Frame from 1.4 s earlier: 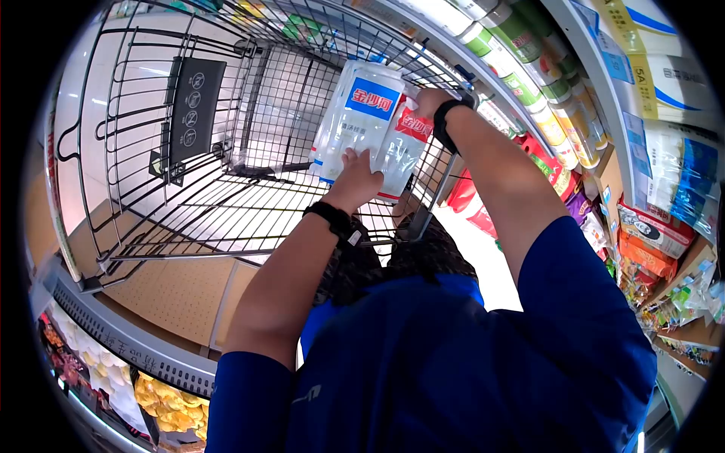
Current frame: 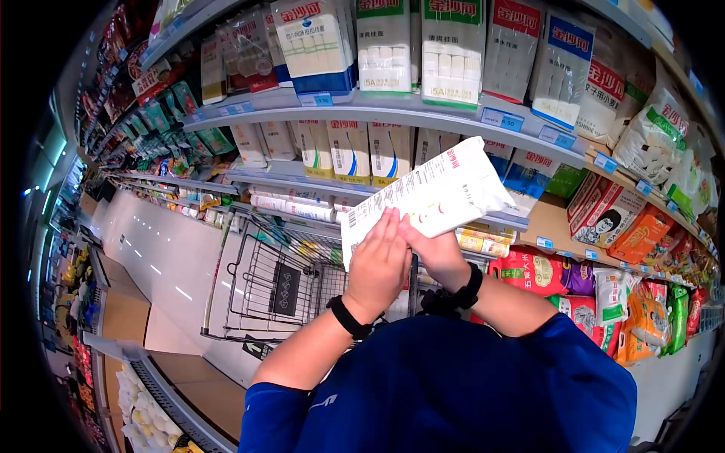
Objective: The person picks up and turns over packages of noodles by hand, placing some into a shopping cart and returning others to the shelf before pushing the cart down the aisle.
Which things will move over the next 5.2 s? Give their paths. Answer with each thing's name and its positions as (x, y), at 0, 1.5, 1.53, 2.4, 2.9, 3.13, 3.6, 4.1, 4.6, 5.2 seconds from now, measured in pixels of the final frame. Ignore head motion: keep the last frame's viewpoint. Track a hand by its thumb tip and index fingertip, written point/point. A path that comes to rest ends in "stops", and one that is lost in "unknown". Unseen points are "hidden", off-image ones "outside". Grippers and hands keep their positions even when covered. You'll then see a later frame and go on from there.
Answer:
red-label white noodle pack: (425, 202) (517, 47) (518, 47) hidden hidden hidden (506, 37) stops
blue-label white noodle pack: (371, 294) (371, 294) (371, 294) (371, 292) (369, 285) (385, 277) (403, 247) (586, 91) (570, 71) (572, 72)
left hand: (404, 244)/(404, 217) (503, 51)/(498, 34) (504, 53)/(501, 36) (360, 303)/(355, 297) (376, 297)/(369, 293) (384, 289)/(377, 279) (401, 264)/(398, 251) (562, 131)/(561, 105) (569, 88)/(548, 80) (538, 85)/(530, 69)
right hand: (402, 227)/(403, 200) (529, 61)/(533, 62) (529, 60)/(533, 62) (389, 285)/(391, 285) (377, 278)/(377, 289) (393, 267)/(374, 281) (417, 259)/(424, 230) (594, 149)/(637, 119) (584, 94)/(594, 70) (592, 106)/(599, 84)

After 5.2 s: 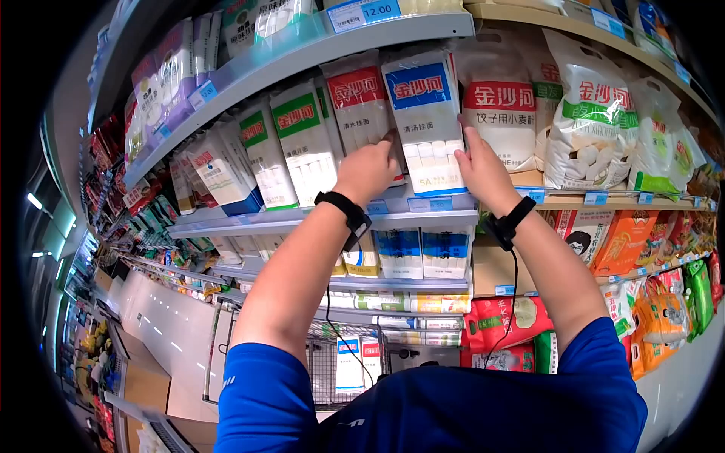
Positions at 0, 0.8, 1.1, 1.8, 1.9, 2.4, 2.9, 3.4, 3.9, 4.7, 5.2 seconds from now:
blue-label white noodle pack: (349, 364) (349, 364) (349, 364) (349, 364) (349, 364) (349, 364) (350, 360) (347, 365) (333, 352) (385, 334) (430, 117)
left hand: (393, 157)/(386, 141) (437, 156)/(411, 143) (445, 154)/(424, 135) (419, 157)/(404, 136) (385, 181)/(377, 160) (305, 351)/(306, 351) (333, 369)/(333, 366) (337, 371)/(337, 370) (325, 366)/(322, 358) (374, 307)/(365, 288) (418, 159)/(416, 144)
right hand: (460, 149)/(467, 117) (456, 165)/(463, 155) (451, 176)/(464, 147) (493, 177)/(500, 161) (519, 198)/(520, 186) (378, 325)/(375, 325) (355, 362)/(363, 363) (343, 369)/(352, 373) (334, 353)/(339, 351) (421, 298)/(412, 280) (455, 160)/(455, 139)

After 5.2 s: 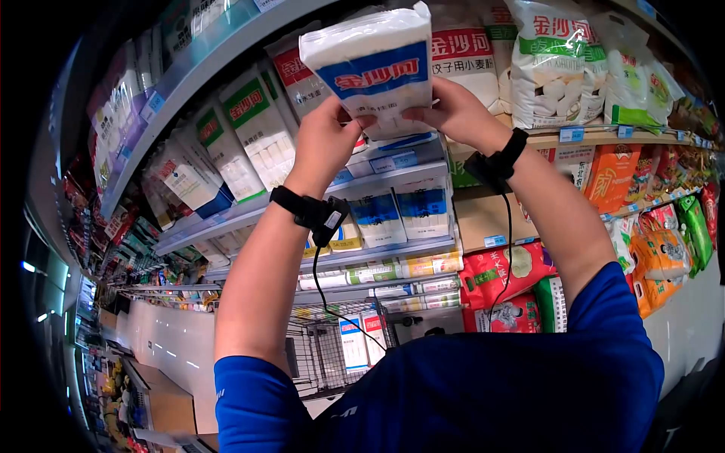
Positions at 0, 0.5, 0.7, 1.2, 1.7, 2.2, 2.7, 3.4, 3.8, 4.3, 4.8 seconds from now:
blue-label white noodle pack: (374, 74) (378, 88) stops
left hand: (368, 117)/(364, 103) (371, 106)/(358, 110) (363, 125)/(351, 123) (290, 331)/(299, 333) (268, 356)/(276, 358) (250, 348)/(256, 348) (244, 355)/(249, 355) (243, 359)/(248, 359) (241, 362)/(246, 362) stops
right hand: (406, 110)/(404, 90) (398, 104)/(417, 93) (406, 114)/(424, 102) (493, 217)/(495, 221) (416, 268)/(421, 269) (395, 315)/(400, 316) (366, 327)/(371, 328) (352, 327)/(356, 327) (340, 326)/(345, 328) (330, 321)/(334, 324) (330, 329)/(336, 327)

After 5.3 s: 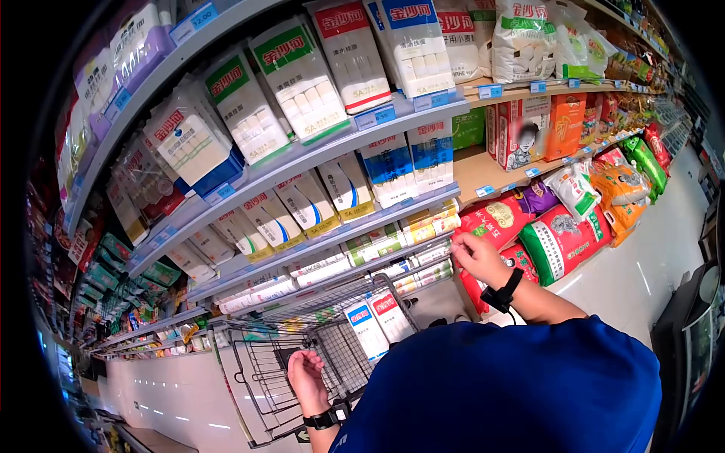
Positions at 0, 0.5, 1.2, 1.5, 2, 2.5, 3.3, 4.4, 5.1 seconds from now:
blue-label white noodle pack: (366, 328) (366, 328) (366, 328) (366, 328) (366, 328) (364, 314) (424, 36) (395, 41) (413, 57)
left hand: (297, 352)/(305, 350) (352, 313)/(360, 313) (336, 336)/(341, 335) (345, 336)/(350, 346) (369, 334)/(366, 336) (369, 323)/(363, 319) (428, 68)/(425, 57) (410, 61)/(399, 59) unknown
right hand: (453, 247)/(456, 247) (487, 211)/(488, 213) (399, 286)/(397, 291) (372, 318)/(376, 327) (364, 327)/(374, 329) (366, 310)/(366, 309) (463, 62)/(458, 29) (424, 46)/(422, 36) unknown

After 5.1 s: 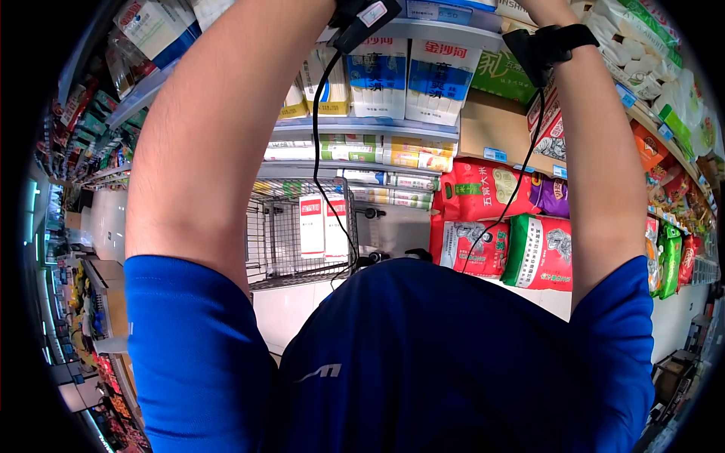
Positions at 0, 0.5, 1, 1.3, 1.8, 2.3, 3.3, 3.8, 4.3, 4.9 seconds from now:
red-label white noodle pack: (312, 224) (312, 224) (312, 224) (312, 224) (316, 223) (264, 213) outside outside hidden hidden

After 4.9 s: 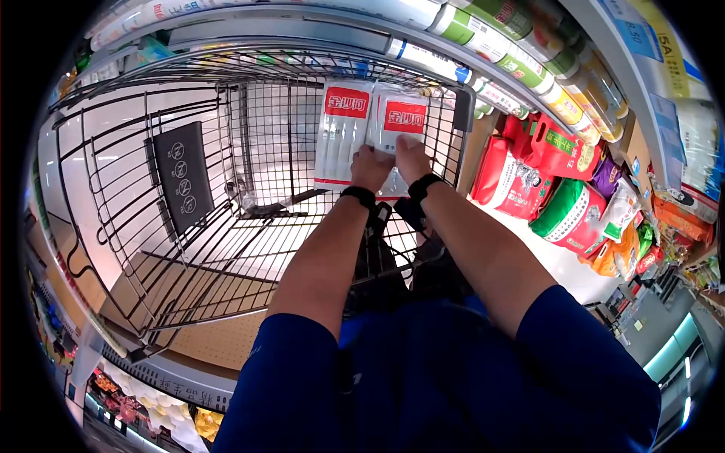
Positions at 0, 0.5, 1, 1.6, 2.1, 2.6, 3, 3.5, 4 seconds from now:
red-label white noodle pack: (401, 138) (404, 144) (477, 319) hidden hidden hidden hidden hidden hidden
red-label white noodle pack: hidden (380, 127) (380, 127) (380, 127) (380, 127) (380, 127) (380, 127) (380, 127) (393, 139)
left hand: (393, 156)/(374, 147) (404, 167)/(382, 157) (459, 365)/(459, 309) unknown
right hand: (397, 142)/(402, 139) (408, 151)/(407, 154) (493, 307)/(460, 266) unknown

